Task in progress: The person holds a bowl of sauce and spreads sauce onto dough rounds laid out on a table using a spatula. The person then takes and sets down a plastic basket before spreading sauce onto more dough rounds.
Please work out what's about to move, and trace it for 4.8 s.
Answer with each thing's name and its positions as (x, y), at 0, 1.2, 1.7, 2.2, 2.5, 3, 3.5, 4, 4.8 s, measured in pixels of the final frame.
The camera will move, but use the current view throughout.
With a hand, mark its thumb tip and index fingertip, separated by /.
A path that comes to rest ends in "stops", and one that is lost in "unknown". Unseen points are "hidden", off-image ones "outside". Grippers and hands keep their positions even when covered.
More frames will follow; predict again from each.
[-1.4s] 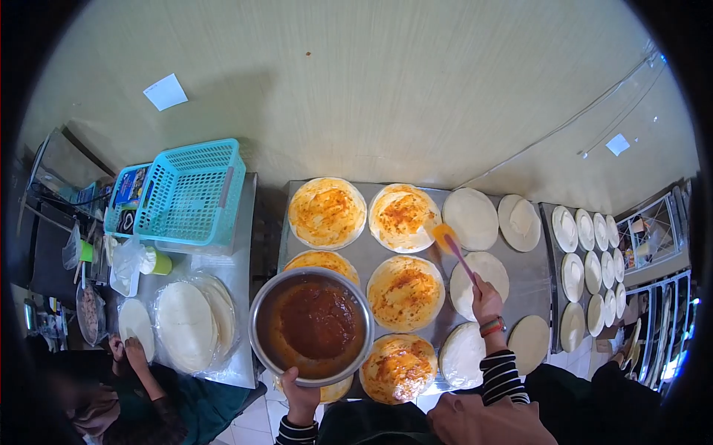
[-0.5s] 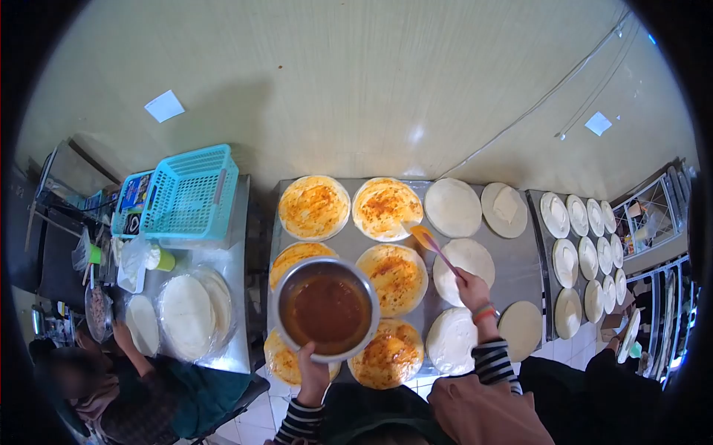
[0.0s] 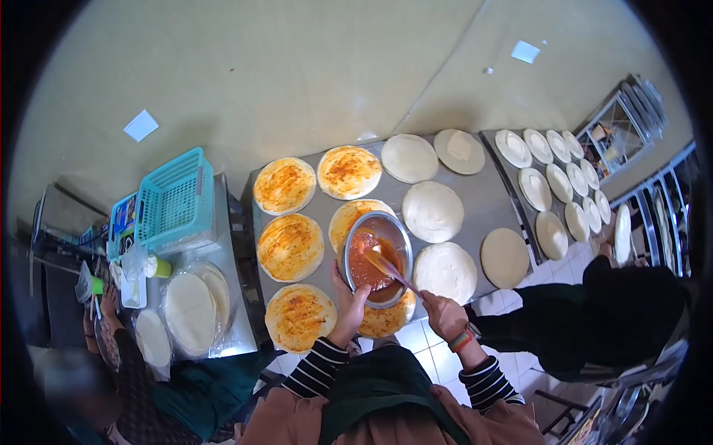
steel sauce bowl: (378, 259) (361, 286) (355, 287) (354, 288) (364, 289) (362, 288) (361, 286) (364, 283) (370, 281)
orange spatula with pink handle: (398, 277) (430, 299) (448, 300) (467, 325) (471, 299) (468, 282) (460, 325) (433, 317) (451, 290)
left hand: (366, 287)/(338, 263) (343, 318)/(343, 303) (336, 318)/(338, 300) (334, 320)/(335, 299) (342, 321)/(342, 299) (342, 321)/(343, 300) (344, 317)/(344, 297) (341, 313)/(346, 295) (349, 308)/(352, 293)
right hand: (426, 302)/(424, 293) (453, 319)/(451, 309) (462, 329)/(461, 321) (466, 357)/(467, 345) (469, 334)/(472, 320) (476, 313)/(476, 300) (464, 356)/(465, 348) (441, 352)/(444, 340) (472, 328)/(474, 314)

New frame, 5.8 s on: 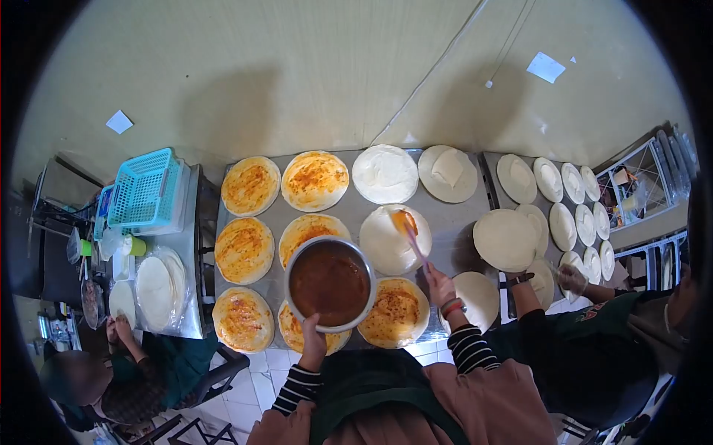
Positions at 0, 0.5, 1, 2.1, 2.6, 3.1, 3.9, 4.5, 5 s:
steel sauce bowl: (330, 284) (297, 293) (288, 289) (292, 280) (297, 280) (298, 277) (316, 272) (328, 269) (380, 225)
orange spatula with pink handle: (414, 243) (380, 260) (405, 250) (422, 260) (433, 236) (425, 288) (443, 295) (377, 279) (424, 248)
left hand: (313, 315)/(318, 306) (296, 334)/(289, 322) (273, 325)/(278, 310) (275, 316)/(276, 298) (281, 317)/(283, 299) (282, 315)/(284, 300) unknown
right hand: (426, 276)/(423, 269) (412, 281)/(408, 268) (424, 278)/(422, 269) (435, 296)/(433, 282) (446, 270)/(447, 259) (439, 315)/(439, 307) (449, 324)/(449, 313) (422, 305)/(418, 295) (449, 267)/(438, 274)

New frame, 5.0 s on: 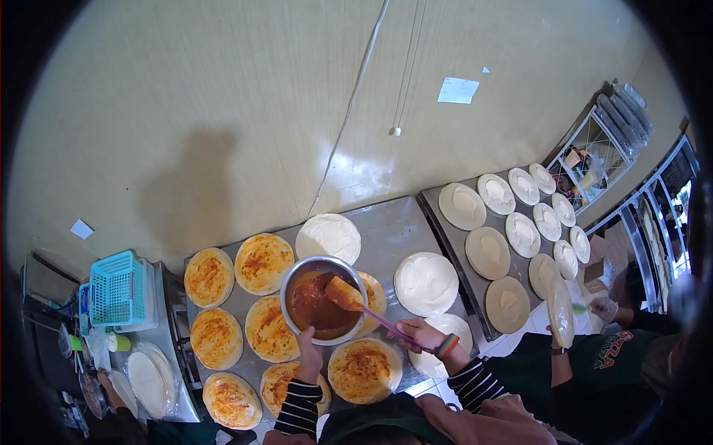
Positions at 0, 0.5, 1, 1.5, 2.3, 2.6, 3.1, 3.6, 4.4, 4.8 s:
steel sauce bowl: (324, 300) (285, 314) (252, 352) (257, 343) (283, 304) (267, 326) (257, 332) (254, 333) (260, 336) (264, 336)
orange spatula with pink handle: (370, 313) (359, 265) (352, 249) (325, 266) (342, 260) (326, 254) (313, 260) (327, 240) (364, 268) (331, 281)
left hand: (311, 329)/(310, 316) (274, 343)/(279, 331) (246, 386)/(247, 370) (255, 375)/(254, 364) (276, 333)/(279, 324) (260, 356)/(265, 349) (250, 366)/(251, 353) (251, 368)/(253, 357) (257, 370)/(256, 360) (269, 372)/(260, 367)
right hand: (398, 324)/(391, 332) (385, 282)/(374, 292) (370, 263)/(363, 267) (350, 294)/(344, 285) (366, 274)/(358, 279) (350, 269)/(346, 260) (342, 263)/(337, 256) (354, 255)/(348, 246) (389, 286)/(385, 277) (364, 292)/(358, 283)

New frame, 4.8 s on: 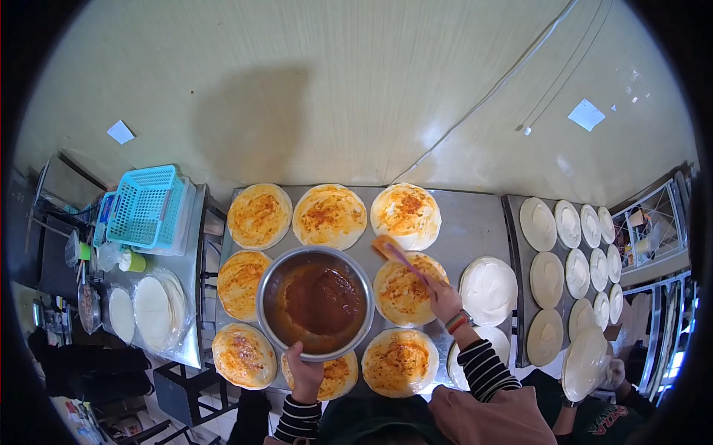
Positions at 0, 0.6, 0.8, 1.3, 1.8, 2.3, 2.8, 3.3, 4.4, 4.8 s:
steel sauce bowl: (315, 304) (308, 304) (314, 302) (290, 302) (264, 307) (248, 314) (243, 318) (233, 317) (260, 315) (271, 308)
orange spatula with pink handle: (402, 260) (430, 240) (408, 230) (426, 247) (379, 246) (377, 241) (332, 205) (343, 268) (434, 254) (444, 225)
left hand: (309, 345)/(299, 337) (295, 348)/(295, 329) (293, 344)/(299, 324) (276, 343)/(279, 322) (255, 349)/(254, 327) (242, 355)/(241, 332) (236, 359)/(236, 337) (227, 358)/(228, 336) (250, 356)/(251, 333) (260, 350)/(260, 325)
right hand: (433, 283)/(430, 271) (454, 272)/(451, 260) (438, 259)/(436, 247) (455, 276)/(451, 263) (414, 269)/(405, 253) (411, 263)/(400, 247) (363, 229)/(357, 218) (375, 295)/(370, 282) (455, 282)/(453, 270) (454, 256)/(453, 243)

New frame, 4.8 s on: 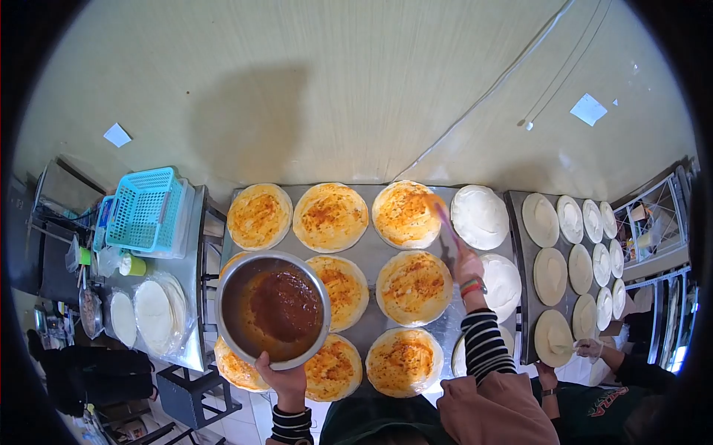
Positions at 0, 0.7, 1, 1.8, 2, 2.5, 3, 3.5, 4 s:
steel sauce bowl: (273, 310) (278, 305) (278, 309) (370, 321) (394, 336) (447, 310) (456, 269) (423, 294) (412, 298)
orange spatula with pink handle: (447, 222) (437, 264) (431, 252) (413, 334) (426, 334) (475, 327) (512, 245) (503, 221) (477, 220)
left hand: (262, 353)/(262, 329) (268, 349)/(267, 325) (268, 353)/(265, 328) (349, 353)/(341, 329) (373, 367)/(344, 327) (426, 336)/(401, 297) (438, 293)/(440, 283) (405, 332)/(409, 322) (397, 338)/(397, 320)
right hand: (458, 253)/(456, 240) (456, 294)/(455, 283) (446, 288)/(445, 276) (450, 360)/(448, 350) (452, 363)/(453, 360) (487, 357)/(474, 364) (521, 269)/(512, 270) (507, 250)/(507, 240) (501, 240)/(496, 232)

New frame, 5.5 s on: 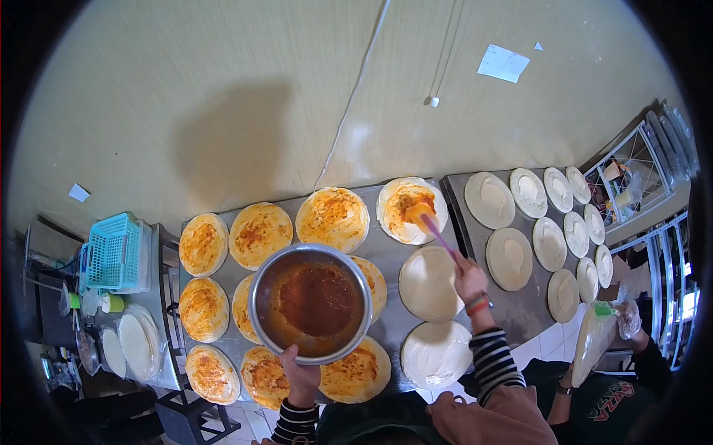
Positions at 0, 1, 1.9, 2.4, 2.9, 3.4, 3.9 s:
steel sauce bowl: (310, 304) (319, 306) (315, 303) (320, 300) (324, 300) (324, 300) (317, 302)
orange spatula with pink handle: (435, 230) (427, 254) (410, 227) (427, 196) (455, 216) (428, 258) (435, 220)
right hand: (457, 267)/(455, 253) (453, 281)/(450, 271) (441, 251)/(435, 238) (445, 217)/(447, 217) (466, 241)/(465, 236) (446, 286)/(446, 278) (443, 255)/(442, 244)

